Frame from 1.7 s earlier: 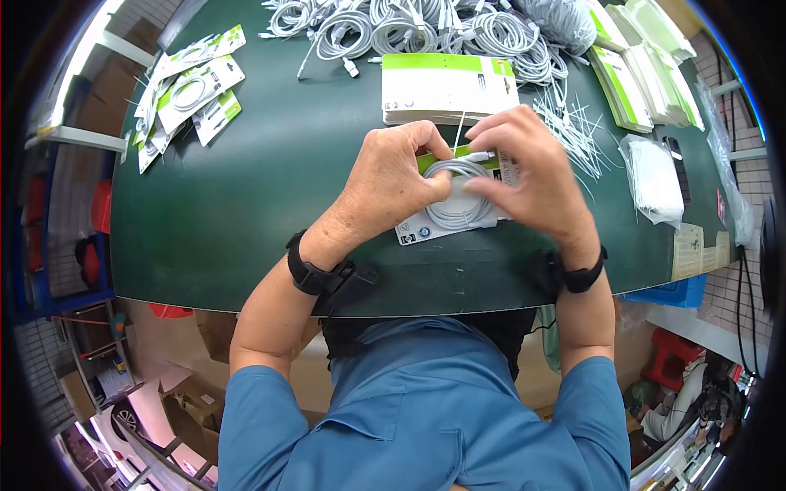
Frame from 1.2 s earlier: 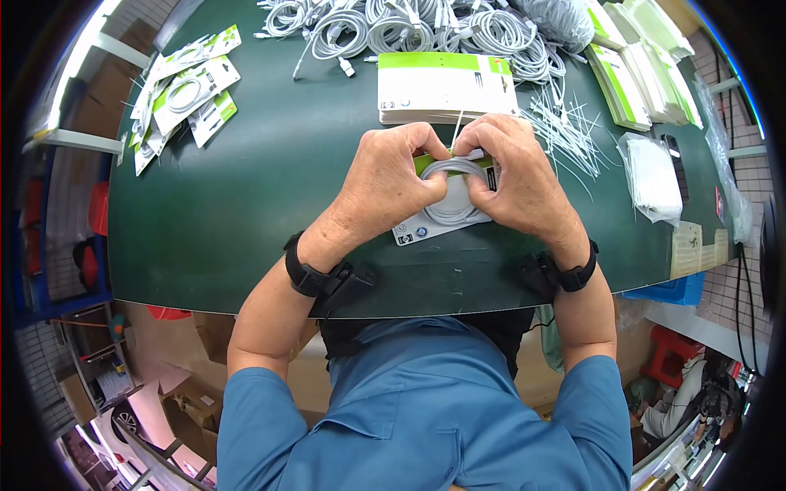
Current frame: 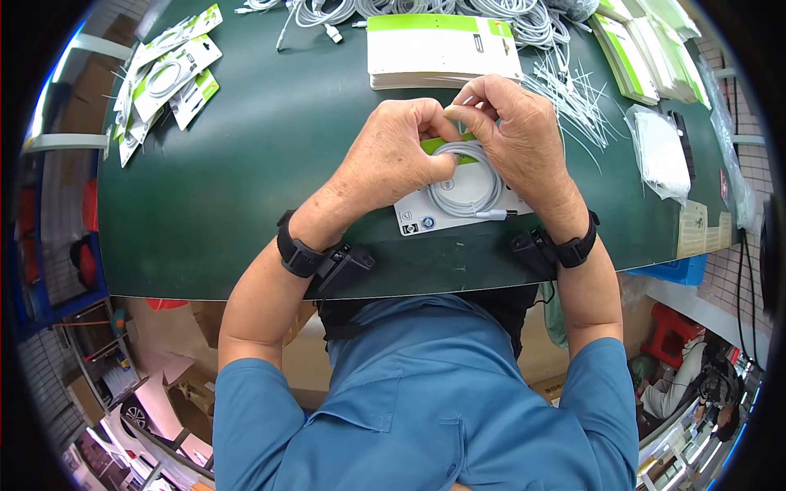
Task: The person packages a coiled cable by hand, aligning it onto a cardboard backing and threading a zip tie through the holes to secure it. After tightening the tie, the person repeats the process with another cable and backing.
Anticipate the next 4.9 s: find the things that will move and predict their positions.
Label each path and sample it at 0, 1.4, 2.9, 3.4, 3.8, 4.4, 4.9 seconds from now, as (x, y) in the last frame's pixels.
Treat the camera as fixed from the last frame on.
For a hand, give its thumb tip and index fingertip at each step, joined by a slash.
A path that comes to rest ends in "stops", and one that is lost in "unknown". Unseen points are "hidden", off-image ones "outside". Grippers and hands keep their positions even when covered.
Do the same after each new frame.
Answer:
green and white cardboard backing: (464, 184) (468, 185) (448, 161) (449, 164) (452, 171) (473, 147) (475, 158)
coiled white cable: (464, 180) (465, 184) (443, 163) (444, 165) (447, 169) (451, 155) (457, 164)
white zip tie: (459, 125) (462, 132) (452, 146) (455, 147) (444, 142) (440, 128) (451, 131)
left hand: (447, 158)/(446, 146) (447, 164)/(452, 143) (419, 140)/(445, 122) (422, 142)/(446, 123) (428, 146)/(449, 130) (412, 133)/(443, 109) (423, 139)/(449, 120)
right hand: (453, 110)/(466, 105) (461, 124)/(454, 111) (458, 156)/(482, 159) (465, 155)/(475, 153) (456, 168)/(454, 164) (502, 110)/(500, 78) (516, 142)/(473, 103)

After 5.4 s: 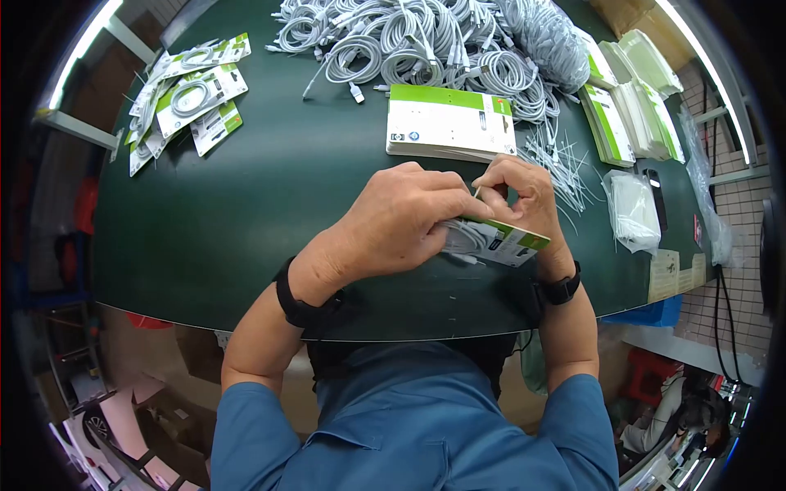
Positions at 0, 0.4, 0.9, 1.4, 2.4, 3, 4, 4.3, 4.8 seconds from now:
green and white cardboard backing: (485, 239) (481, 244) (457, 163) (460, 177) (460, 186) (462, 190) (462, 168) (466, 168) (488, 169)
coiled white cable: (464, 238) (475, 245) (435, 186) (447, 193) (449, 202) (447, 203) (465, 173) (469, 173) (485, 180)
left hand: (433, 225)/(468, 212) (459, 243)/(472, 230) (421, 172)/(425, 144) (442, 181)/(437, 158) (457, 183)/(451, 157) (442, 186)/(448, 151) (450, 156)/(429, 121) (458, 155)/(448, 132) (473, 169)/(464, 143)
right hand: (485, 190)/(482, 190) (477, 196)/(476, 194) (538, 139)/(535, 132) (465, 181)/(471, 161) (468, 181)/(468, 172) (504, 158)/(517, 131) (487, 175)/(496, 131) (494, 177)/(501, 131) (516, 166)/(538, 152)

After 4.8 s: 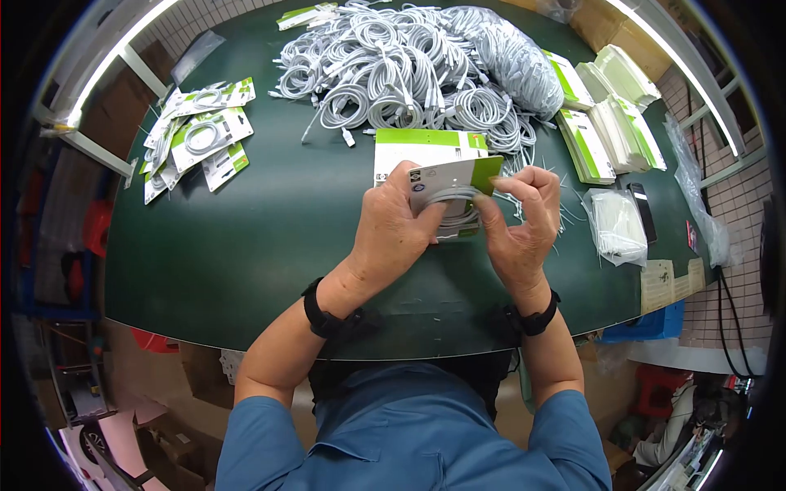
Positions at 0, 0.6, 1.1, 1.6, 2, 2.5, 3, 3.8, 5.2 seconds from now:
green and white cardboard backing: (454, 199) (458, 193) (448, 195) (430, 199) (435, 206) (437, 206) (410, 177) (406, 166) (419, 184)
coiled white cable: (452, 209) (451, 201) (442, 202) (436, 204) (440, 213) (447, 219) hidden hidden hidden
white zip tie: hidden hidden hidden hidden hidden hidden (435, 127) hidden (417, 142)
white zip tie: hidden hidden hidden hidden hidden (521, 184) (539, 161) (482, 204) (486, 217)
left hand: (442, 200)/(434, 178) (442, 201)/(437, 188) (433, 195)/(428, 174) (429, 196)/(421, 169) (437, 199)/(431, 182) (439, 207)/(439, 193) (391, 187)/(391, 168) (409, 191)/(394, 175) (429, 226)/(418, 210)
right hand: (479, 194)/(496, 179) (468, 191)/(486, 199) (422, 214)/(440, 217) (508, 205)/(520, 195) (512, 201)/(516, 190) (523, 191)/(523, 191) (535, 170)/(529, 166) (482, 182)/(475, 166) (455, 213)/(465, 205)

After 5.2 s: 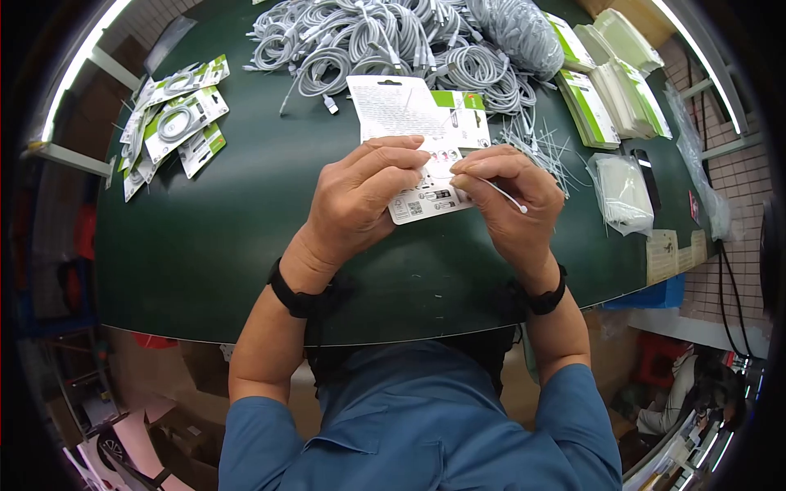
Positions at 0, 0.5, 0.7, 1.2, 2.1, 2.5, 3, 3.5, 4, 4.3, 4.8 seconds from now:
green and white cardboard backing: (411, 150) (411, 148) (410, 150) (411, 151) (439, 201) (446, 209) (420, 209) (439, 195) (433, 184) (433, 188) (436, 192)
coiled white cable: hidden hidden hidden hidden hidden (447, 224) (419, 208) (438, 198) (432, 187) (430, 191) (433, 194)
white zip tie: (407, 102) (410, 103) (409, 104) (413, 103) (465, 158) (465, 132) hidden hidden hidden hidden hidden
white zip tie: (491, 185) (501, 175) (499, 173) (495, 172) (493, 211) (495, 150) (418, 188) (444, 180) (441, 168) (436, 172) (435, 177)
left hand: (426, 197)/(412, 179) (425, 197)/(408, 180) (426, 198)/(409, 180) (426, 199)/(411, 181) (451, 227)/(451, 220) (434, 178)/(433, 167) (402, 149)/(409, 144) (436, 178)/(436, 146) (428, 166)/(426, 142) (426, 168)/(426, 147) (427, 165)/(429, 139)
right hand: (455, 181)/(466, 172) (465, 175)/(472, 165) (466, 175)/(470, 164) (466, 175)/(472, 163) (464, 219)/(466, 208) (502, 147)/(494, 129) (436, 198)/(424, 191) (445, 182)/(454, 176) (445, 174)/(459, 168) (435, 179)/(446, 174) (437, 183)/(446, 178)

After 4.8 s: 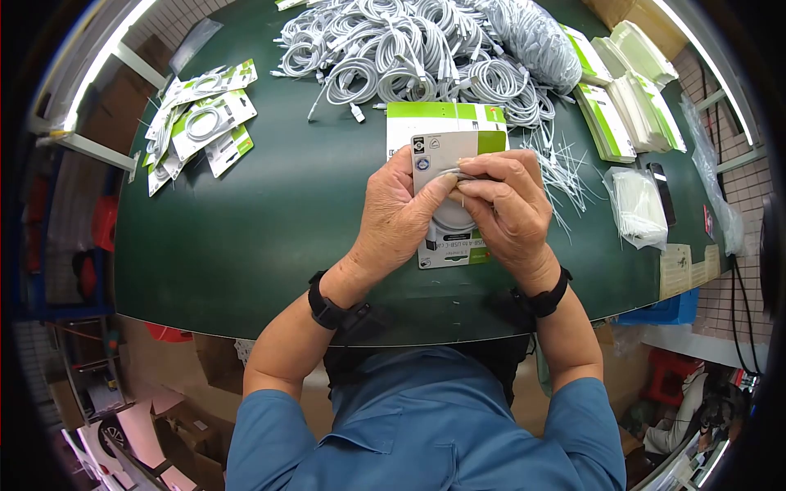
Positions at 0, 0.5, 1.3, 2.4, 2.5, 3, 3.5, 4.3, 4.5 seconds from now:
white zip tie: (458, 187) (458, 203) (451, 202) (468, 186) (468, 191) (476, 194) (484, 189) stops
left hand: (450, 175)/(453, 150) (440, 170)/(443, 144) (437, 168)/(440, 144) (459, 187)/(455, 159) (459, 186)/(454, 160) (460, 187)/(455, 158) (459, 192)/(459, 156) stops
right hand: (459, 192)/(468, 188) (453, 206)/(465, 203) (439, 232)/(456, 226) (480, 188)/(474, 175) (480, 194)/(473, 183) (480, 193)/(486, 186) (486, 182)/(497, 178) (485, 179)/(494, 173) (484, 178)/(491, 175)

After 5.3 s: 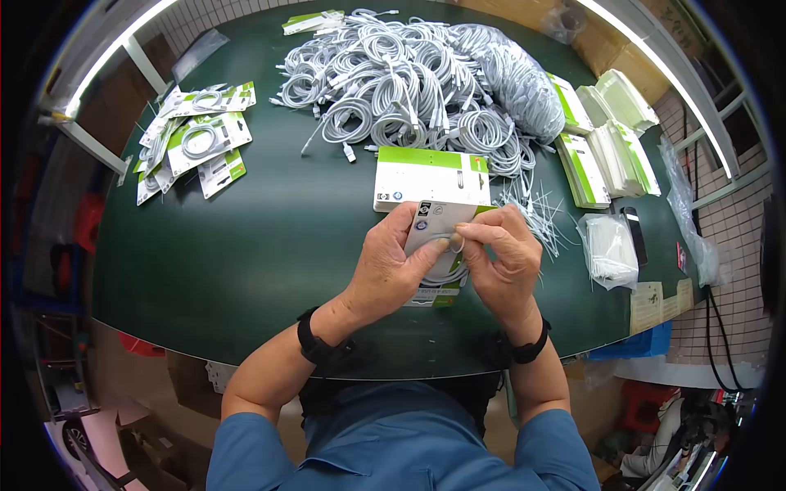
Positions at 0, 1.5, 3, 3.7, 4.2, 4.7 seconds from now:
green and white cardboard backing: (445, 254) (457, 274) (454, 229) (458, 236) (465, 237) (463, 231)
coiled white cable: (445, 260) (454, 279) (455, 223) (457, 228) (467, 230) (468, 227)
white zip tie: (457, 245) (461, 256) (455, 193) (457, 200) (469, 202) (469, 197)
left hand: (444, 243)/(443, 211) (457, 263)/(455, 237) (444, 262)/(456, 247) (468, 259)/(465, 250) (464, 264)/(471, 255) (447, 244)/(448, 221)
right hand: (458, 237)/(460, 228) (467, 213)/(467, 219) (472, 215)/(466, 205) (473, 215)/(463, 206) (473, 212)/(508, 175) (479, 211)/(505, 169)

